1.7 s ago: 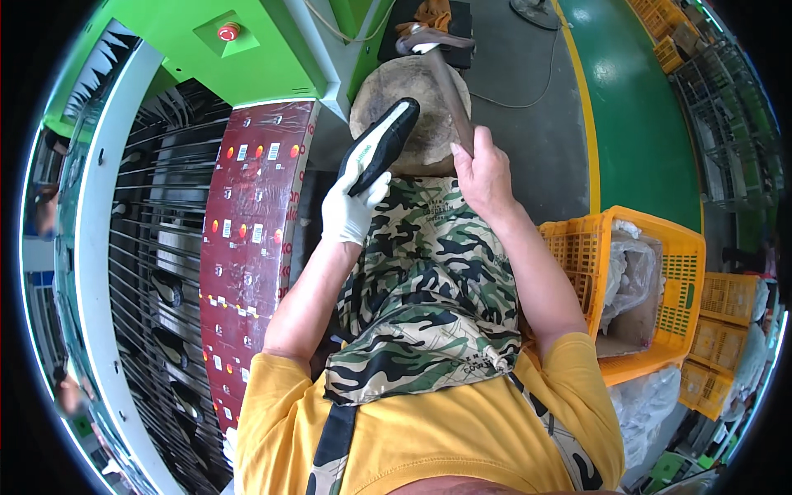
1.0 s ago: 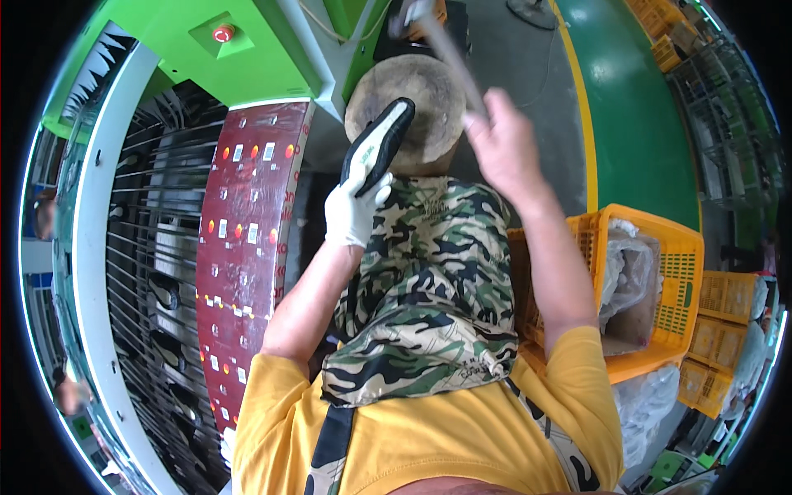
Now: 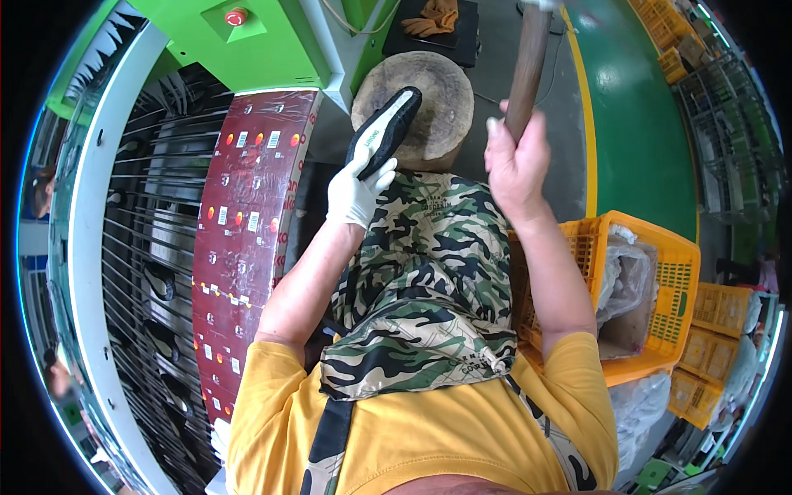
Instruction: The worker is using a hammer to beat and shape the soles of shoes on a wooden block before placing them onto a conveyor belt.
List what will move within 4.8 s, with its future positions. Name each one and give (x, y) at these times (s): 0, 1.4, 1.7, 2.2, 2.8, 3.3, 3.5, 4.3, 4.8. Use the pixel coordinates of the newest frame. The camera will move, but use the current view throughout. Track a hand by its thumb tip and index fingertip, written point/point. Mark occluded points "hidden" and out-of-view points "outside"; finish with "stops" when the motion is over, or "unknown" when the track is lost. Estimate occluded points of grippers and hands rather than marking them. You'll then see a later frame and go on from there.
wooden-handled hammer: (528, 62) (469, 120) (462, 131) (457, 135) (456, 153) (450, 152) (476, 154) (456, 155) (449, 153)
black shoe with white insole: (385, 132) (358, 147) (211, 194) (157, 205) (164, 206) stops
left hand: (362, 149)/(372, 147) (363, 161)/(374, 153) (254, 211)/(266, 188) (174, 193)/(182, 187) (178, 178)/(199, 172) (205, 177)/(208, 170) (226, 154)/(222, 151) (220, 170)/(222, 168) (215, 170)/(216, 166)
right hand: (494, 120)/(502, 109) (465, 165)/(473, 159) (465, 170)/(472, 169) (459, 174)/(468, 173) (449, 184)/(450, 184) (445, 189)/(446, 186) (474, 187)/(470, 183) (456, 192)/(456, 182) (456, 194)/(454, 186)

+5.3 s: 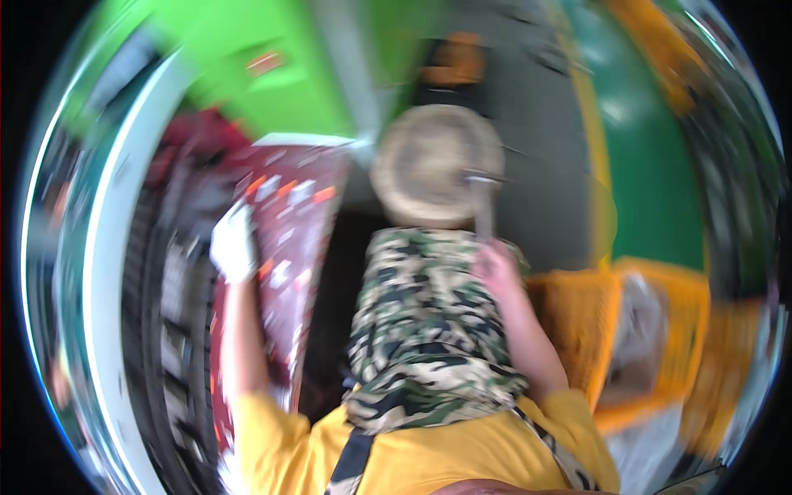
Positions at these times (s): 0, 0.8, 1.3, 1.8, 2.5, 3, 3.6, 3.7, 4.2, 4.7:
wooden-handled hammer: (483, 210) (502, 216) (493, 212) (486, 211) (530, 148) (511, 126) (521, 121) (525, 121) (487, 187) (500, 177)
black shoe with white insole: hidden (210, 158) (238, 186) (395, 168) (442, 147) (448, 145) (456, 141) (458, 143) (432, 251) (436, 254)
left hand: (244, 214)/(243, 206) (226, 144)/(224, 146) (237, 210)/(247, 204) (370, 175)/(369, 171) (453, 134)/(449, 117) (460, 134)/(451, 118) (474, 147)/(461, 118) (474, 150)/(461, 120) (440, 230)/(443, 233) (439, 230)/(444, 232)
right hand: (483, 245)/(478, 240) (501, 244)/(488, 241) (492, 241)/(483, 237) (483, 242)/(477, 240) (529, 201)/(531, 197) (527, 177)/(536, 149) (527, 169)/(537, 150) (527, 168)/(536, 152) (498, 221)/(501, 219) (499, 219)/(505, 220)

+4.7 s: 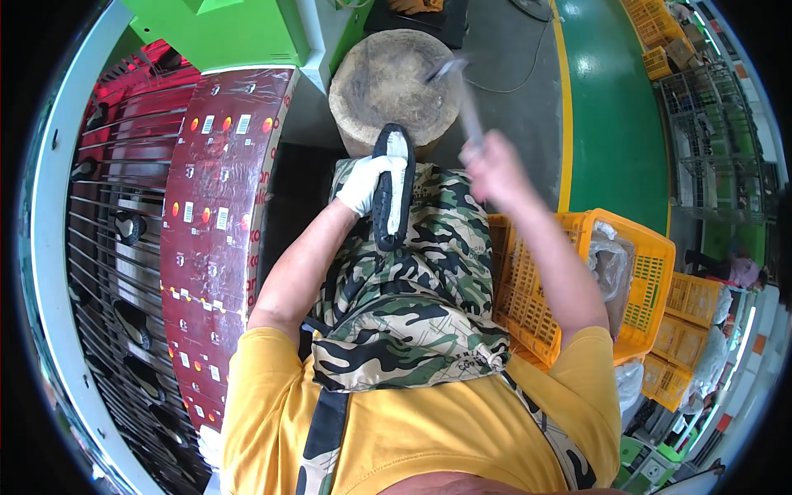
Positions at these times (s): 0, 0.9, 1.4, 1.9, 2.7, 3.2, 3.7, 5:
wooden-handled hammer: (467, 105) (462, 86) (488, 72) (538, 84) (462, 116) (479, 110) (452, 129) (526, 66)
black shoe with white insole: (392, 187) (390, 181) (390, 182) (390, 183) (388, 182) (370, 129) (348, 110) (376, 149)
left hand: (396, 161)/(401, 163) (391, 157)/(399, 162) (393, 155)/(401, 162) (393, 157)/(401, 162) (390, 157)/(398, 162) (364, 106)/(358, 96) (343, 102)/(323, 92) (375, 180)/(374, 167)
right hand: (464, 150)/(471, 151) (457, 136)/(469, 138) (475, 129)/(491, 129) (499, 131)/(505, 132) (452, 173)/(465, 167) (478, 151)/(479, 157) (440, 176)/(452, 172) (503, 128)/(523, 106)

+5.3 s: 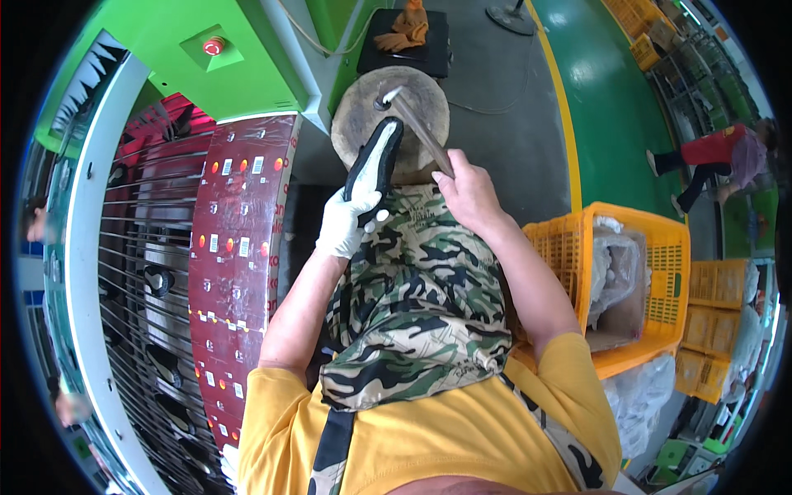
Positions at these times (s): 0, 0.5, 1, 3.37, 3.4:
wooden-handled hammer: (421, 130) (444, 92) (428, 112) (450, 159) (448, 159)
black shoe with white insole: (372, 170) (372, 172) (372, 168) (262, 201) (243, 204)
left hand: (377, 195)/(375, 186) (370, 191)/(371, 183) (372, 195)/(375, 186) (266, 221)/(276, 206) (250, 220)/(260, 204)
right hand: (437, 171)/(446, 156) (452, 143)/(463, 137) (434, 161)/(449, 160) (448, 189)/(451, 195) (448, 189)/(451, 195)

